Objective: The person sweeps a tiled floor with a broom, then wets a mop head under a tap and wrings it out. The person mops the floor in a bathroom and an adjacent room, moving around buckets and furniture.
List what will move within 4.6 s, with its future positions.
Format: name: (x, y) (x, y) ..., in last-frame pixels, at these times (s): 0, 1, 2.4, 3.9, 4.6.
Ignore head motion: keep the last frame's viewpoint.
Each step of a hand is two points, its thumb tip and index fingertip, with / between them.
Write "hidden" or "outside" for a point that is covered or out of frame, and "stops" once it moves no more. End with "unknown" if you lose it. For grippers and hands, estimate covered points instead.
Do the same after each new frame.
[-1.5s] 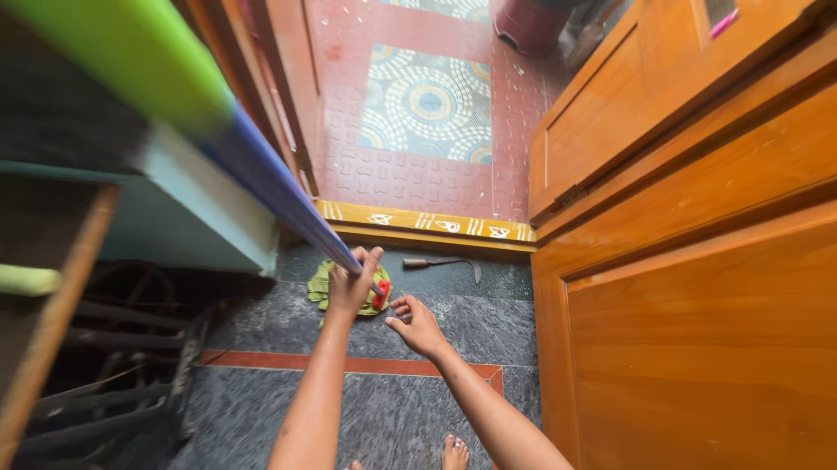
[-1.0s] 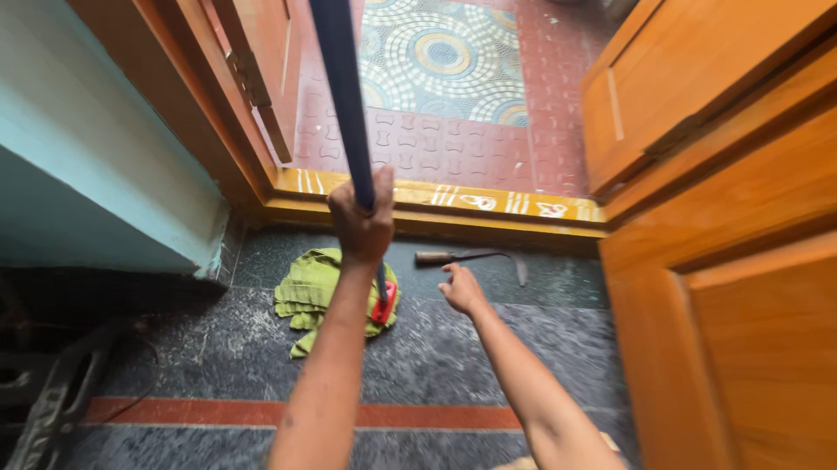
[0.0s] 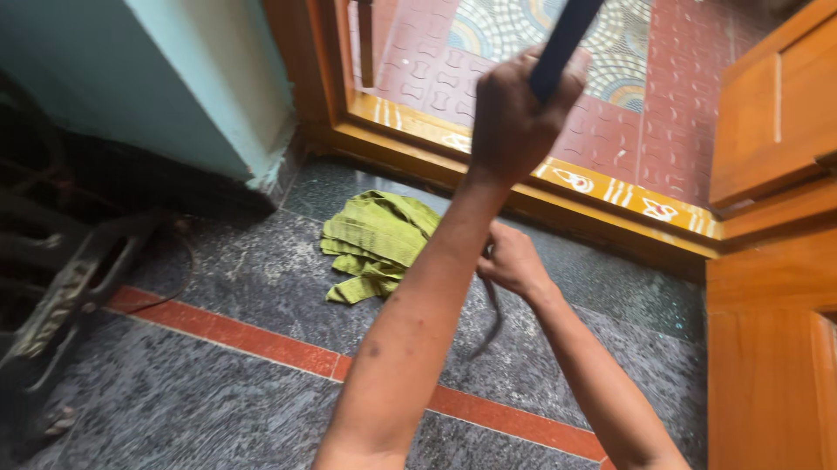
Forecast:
mop with blue handle and green cloth head: (539, 91) (489, 198) hidden hidden hidden
sickle with wooden handle: (493, 298) (184, 299) stops
left hand: (583, 54)/(564, 91) (602, 104)/(591, 120) unknown
right hand: (471, 256)/(479, 235) (264, 375)/(256, 341) unknown

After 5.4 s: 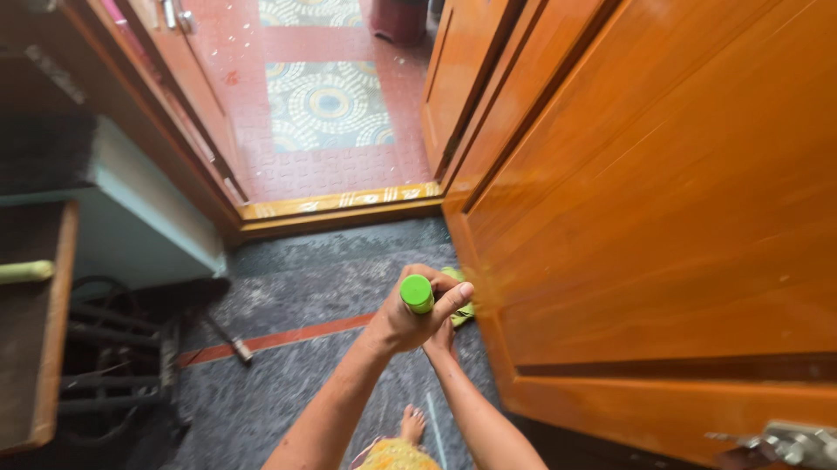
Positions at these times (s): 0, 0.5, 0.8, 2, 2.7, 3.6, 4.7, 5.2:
mop with blue handle and green cloth head: (434, 307) (183, 405) (193, 404) (475, 426) outside outside outside outside
left hand: (472, 289)/(448, 305) (131, 394)/(138, 426) (160, 400)/(156, 435) (532, 419)/(497, 443) outside outside outside outside
right hand: (417, 300)/(428, 288) (156, 397)/(172, 371) (189, 403)/(204, 377) (454, 399)/(459, 406) outside/(259, 446) outside outside outside

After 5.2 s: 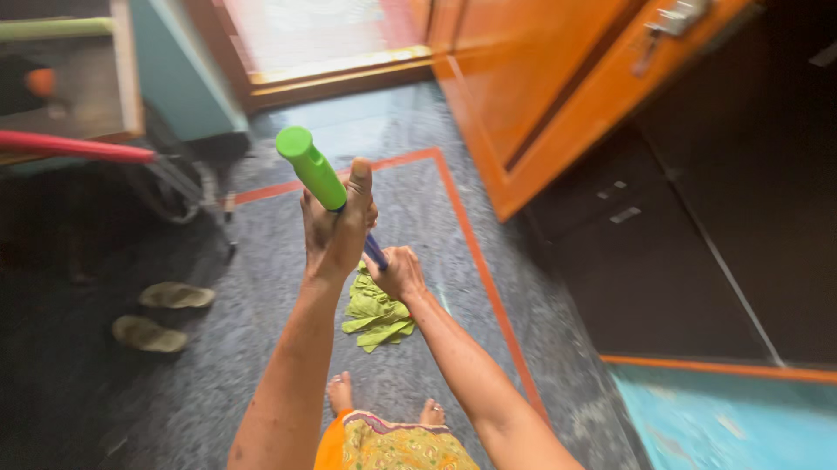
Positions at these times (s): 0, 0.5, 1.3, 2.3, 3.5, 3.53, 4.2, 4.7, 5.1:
mop with blue handle and green cloth head: (371, 248) (550, 317) (579, 374) outside outside outside (438, 325) (356, 237) (325, 163)
left hand: (361, 162)/(358, 211) (594, 296)/(576, 317) (786, 442)/(691, 419) unknown
right hand: (365, 258)/(379, 270) (530, 305)/(530, 314) (511, 333)/(526, 319) unknown

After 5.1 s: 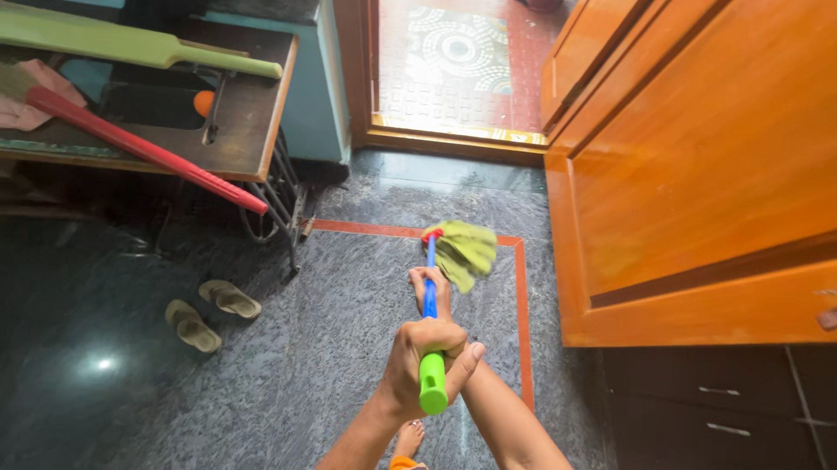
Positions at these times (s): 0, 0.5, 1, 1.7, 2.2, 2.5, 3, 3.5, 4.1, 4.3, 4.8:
mop with blue handle and green cloth head: (430, 298) (390, 285) (451, 314) (526, 188) (515, 120) (445, 95) (399, 101) (510, 148) (467, 260) (391, 247) (387, 295)
left hand: (478, 348)/(442, 363) (449, 274)/(405, 318) (449, 313)/(421, 335) (583, 122)/(551, 140) (549, 94)/(534, 107) (481, 42)/(465, 62) outside/(423, 31) (549, 59)/(533, 95) (488, 228)/(465, 247) (413, 234)/(375, 255) (432, 246)/(381, 285)
right hand: (414, 272)/(416, 278) (395, 274)/(382, 281) (446, 302)/(449, 300) (512, 186)/(505, 194) (491, 132)/(494, 147) (413, 117)/(420, 131) (374, 142)/(375, 141) (495, 180)/(497, 183) (456, 254)/(458, 260) (408, 243)/(391, 251) (355, 303)/(367, 290)

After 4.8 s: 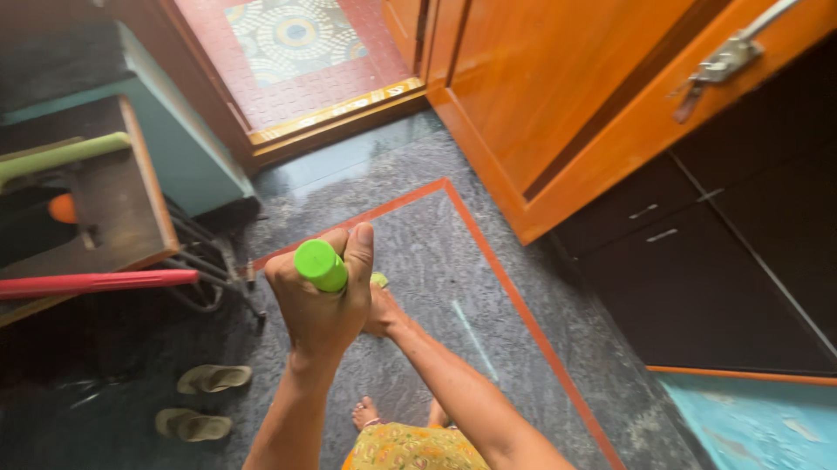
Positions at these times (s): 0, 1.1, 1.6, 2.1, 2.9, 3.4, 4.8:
mop with blue handle and green cloth head: (356, 287) (362, 361) (256, 421) (448, 347) (430, 374) outside (438, 242)
left hand: (364, 223)/(343, 277) (387, 406)/(348, 429) (238, 413)/(210, 459) (467, 346)/(448, 379) (464, 378)/(450, 397) outside (467, 199)/(449, 225)
right hand: (335, 311)/(339, 296) (350, 331)/(363, 332) (246, 414)/(251, 387) (433, 336)/(438, 327) (413, 365)/(420, 361) (214, 465)/(224, 441) (414, 239)/(420, 251)

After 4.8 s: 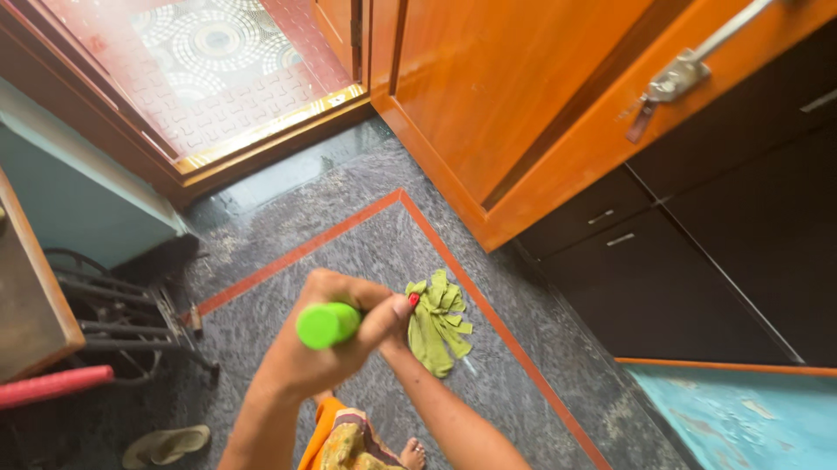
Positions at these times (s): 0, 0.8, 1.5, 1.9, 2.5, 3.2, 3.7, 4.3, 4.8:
mop with blue handle and green cloth head: (382, 313) (271, 132) outside outside outside outside outside outside outside
left hand: (404, 302)/(385, 332) (243, 29)/(214, 64) outside outside outside outside outside outside outside
right hand: (359, 292)/(367, 304) (279, 150)/(285, 166) (257, 20)/(271, 23) outside outside outside/(364, 2) outside outside (203, 30)/(202, 38)

